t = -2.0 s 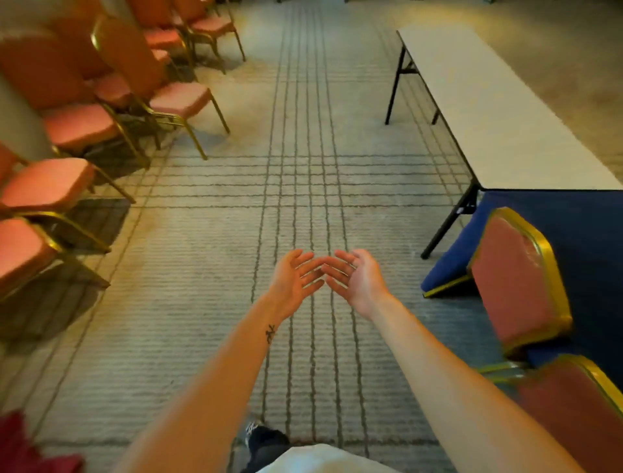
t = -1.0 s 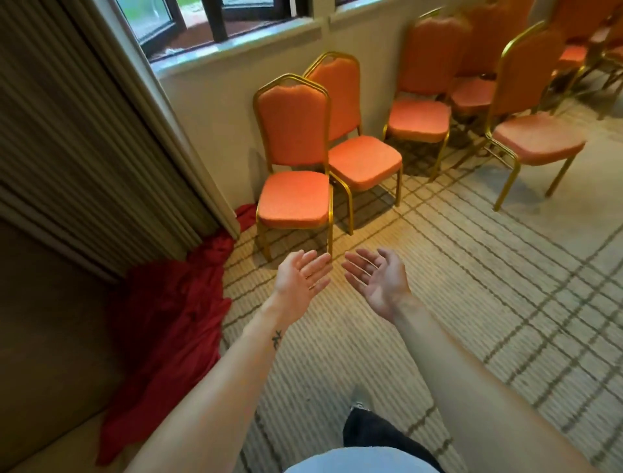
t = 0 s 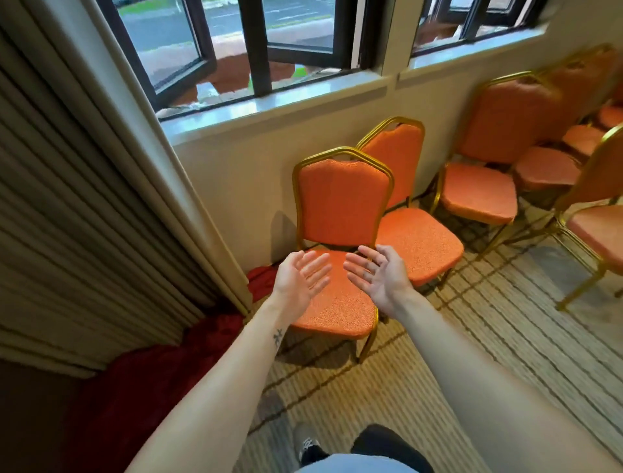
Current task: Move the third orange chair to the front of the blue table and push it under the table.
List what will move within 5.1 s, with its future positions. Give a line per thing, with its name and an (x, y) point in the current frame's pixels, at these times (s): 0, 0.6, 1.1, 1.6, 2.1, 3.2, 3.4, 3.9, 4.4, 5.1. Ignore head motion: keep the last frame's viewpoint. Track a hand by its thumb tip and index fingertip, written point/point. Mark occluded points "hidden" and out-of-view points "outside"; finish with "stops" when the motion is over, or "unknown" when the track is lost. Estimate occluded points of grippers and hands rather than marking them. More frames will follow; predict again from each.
orange banquet chair with gold frame: (338, 244) (338, 244) (338, 244) (326, 246) (330, 259) (328, 315) (340, 313) (337, 336) (333, 370) (354, 398)
left hand: (302, 252)/(318, 252) (285, 163)/(295, 167) (316, 130)/(321, 135) (331, 134)/(336, 140) (343, 144)/(342, 153) (350, 250)/(362, 258) (378, 240)/(392, 246) (383, 238)/(390, 233) (383, 317)/(394, 314) (448, 410)/(463, 392)
right hand: (376, 246)/(357, 249) (328, 165)/(318, 170) (329, 146)/(332, 148) (327, 144)/(327, 143) (329, 152)/(330, 163) (331, 237)/(321, 253) (355, 223)/(348, 237) (376, 243)/(375, 264) (365, 331)/(361, 360) (440, 434)/(433, 470)

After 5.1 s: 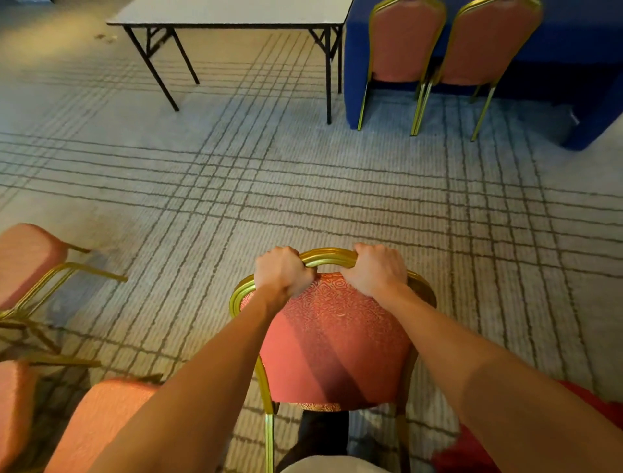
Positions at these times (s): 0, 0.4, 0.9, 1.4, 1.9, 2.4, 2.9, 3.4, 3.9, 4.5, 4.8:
orange banquet chair with gold frame: (331, 351) (350, 296) (410, 224) (473, 166) (505, 115) (537, 87) (579, 61) (604, 38) (614, 17) (614, 3) (616, 3)
left hand: (316, 269)/(293, 269) (345, 211)/(327, 215) (431, 148)/(410, 147) (505, 82)/(484, 86) (547, 31)/(525, 34) (582, 6)/(564, 9) outside outside outside outside outside
right hand: (337, 264)/(356, 257) (368, 210)/(385, 214) (451, 149)/(467, 155) (525, 86)/(544, 91) (564, 36)/(580, 40) (600, 12)/(613, 14) outside outside outside outside outside

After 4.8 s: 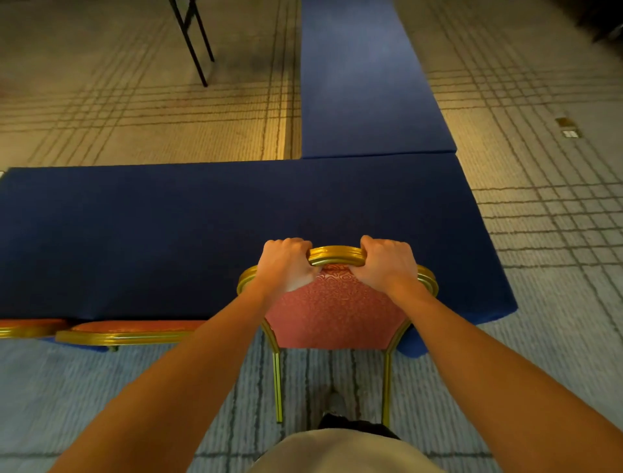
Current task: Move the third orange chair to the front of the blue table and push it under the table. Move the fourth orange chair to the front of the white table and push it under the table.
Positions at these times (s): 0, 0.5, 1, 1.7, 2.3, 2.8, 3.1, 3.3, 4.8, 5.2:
orange banquet chair with gold frame: (335, 318) (335, 359) (330, 433) outside outside (338, 458) (336, 433) (334, 412) (323, 336) (323, 336)
left hand: (319, 260)/(305, 264) (325, 315)/(308, 320) outside/(330, 459) outside outside outside (299, 454)/(306, 446) (296, 423)/(302, 423) (280, 334)/(292, 334) (176, 416)/(192, 395)
right hand: (345, 257)/(365, 257) (347, 315)/(368, 312) outside/(354, 447) outside outside outside (367, 461)/(360, 457) (359, 429)/(352, 424) (308, 337)/(295, 344) (213, 375)/(205, 391)

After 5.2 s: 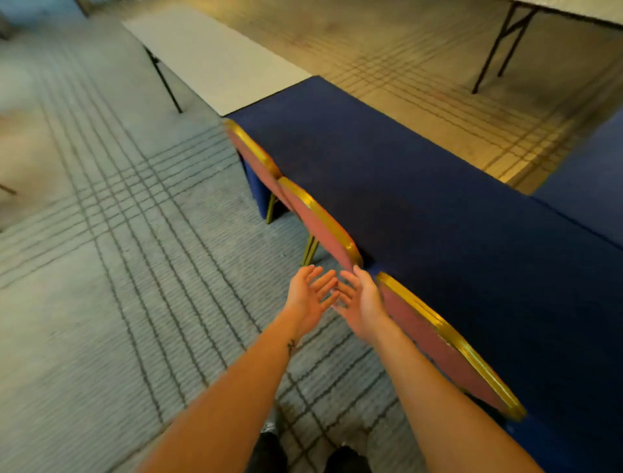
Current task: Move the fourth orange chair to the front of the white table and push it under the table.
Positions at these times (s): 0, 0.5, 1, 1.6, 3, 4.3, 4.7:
left hand: (314, 269)/(324, 270) (42, 331)/(65, 321) outside outside outside outside outside
right hand: (350, 269)/(335, 274) (122, 282)/(114, 292) outside outside outside outside outside

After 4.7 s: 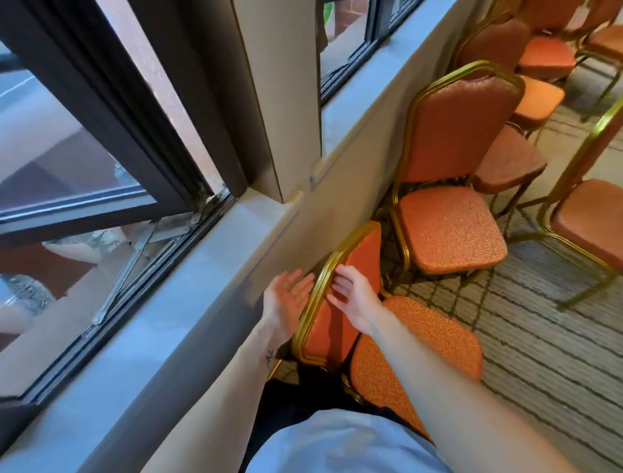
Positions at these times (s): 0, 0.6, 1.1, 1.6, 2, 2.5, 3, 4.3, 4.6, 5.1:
orange banquet chair with gold frame: (375, 339) (384, 342) (414, 363) (443, 379) (459, 392) (473, 417) (468, 414) (543, 463) outside outside
left hand: (288, 272)/(307, 272) (340, 247)/(355, 252) (420, 276)/(433, 273) (531, 332)/(592, 349) outside outside outside outside outside outside
right hand: (337, 266)/(332, 267) (364, 272)/(357, 272) (423, 300)/(425, 302) (553, 362)/(587, 374) outside outside outside outside outside outside

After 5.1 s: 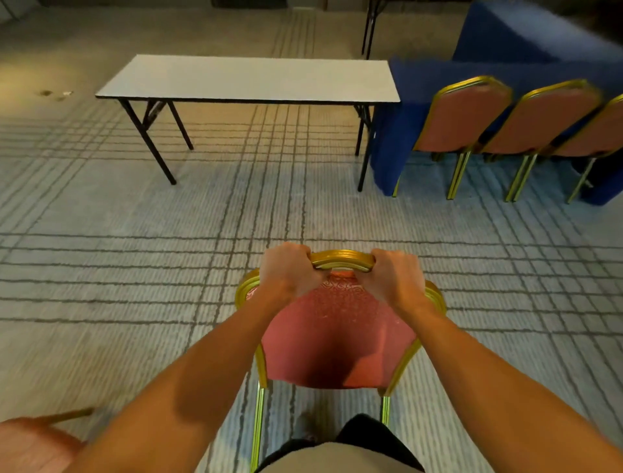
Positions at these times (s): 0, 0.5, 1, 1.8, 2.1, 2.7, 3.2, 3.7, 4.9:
orange banquet chair with gold frame: (336, 341) (336, 231) (338, 160) (317, 93) (322, 78) (333, 55) (331, 63) (329, 76) (334, 94)
left hand: (331, 265)/(307, 268) (334, 175)/(315, 179) (330, 125)/(317, 128) (316, 63)/(305, 65) (321, 52)/(312, 54) (329, 35)/(323, 39) (326, 51)/(319, 50) (328, 65)/(324, 69) (315, 102)/(316, 102)
right hand: (356, 265)/(373, 268) (353, 175)/(366, 183) (347, 120)/(359, 125) (328, 63)/(336, 70) (333, 52)/(339, 58) (341, 34)/(348, 40) (337, 50)/(344, 52) (333, 66)/(338, 69) (342, 99)/(343, 99)

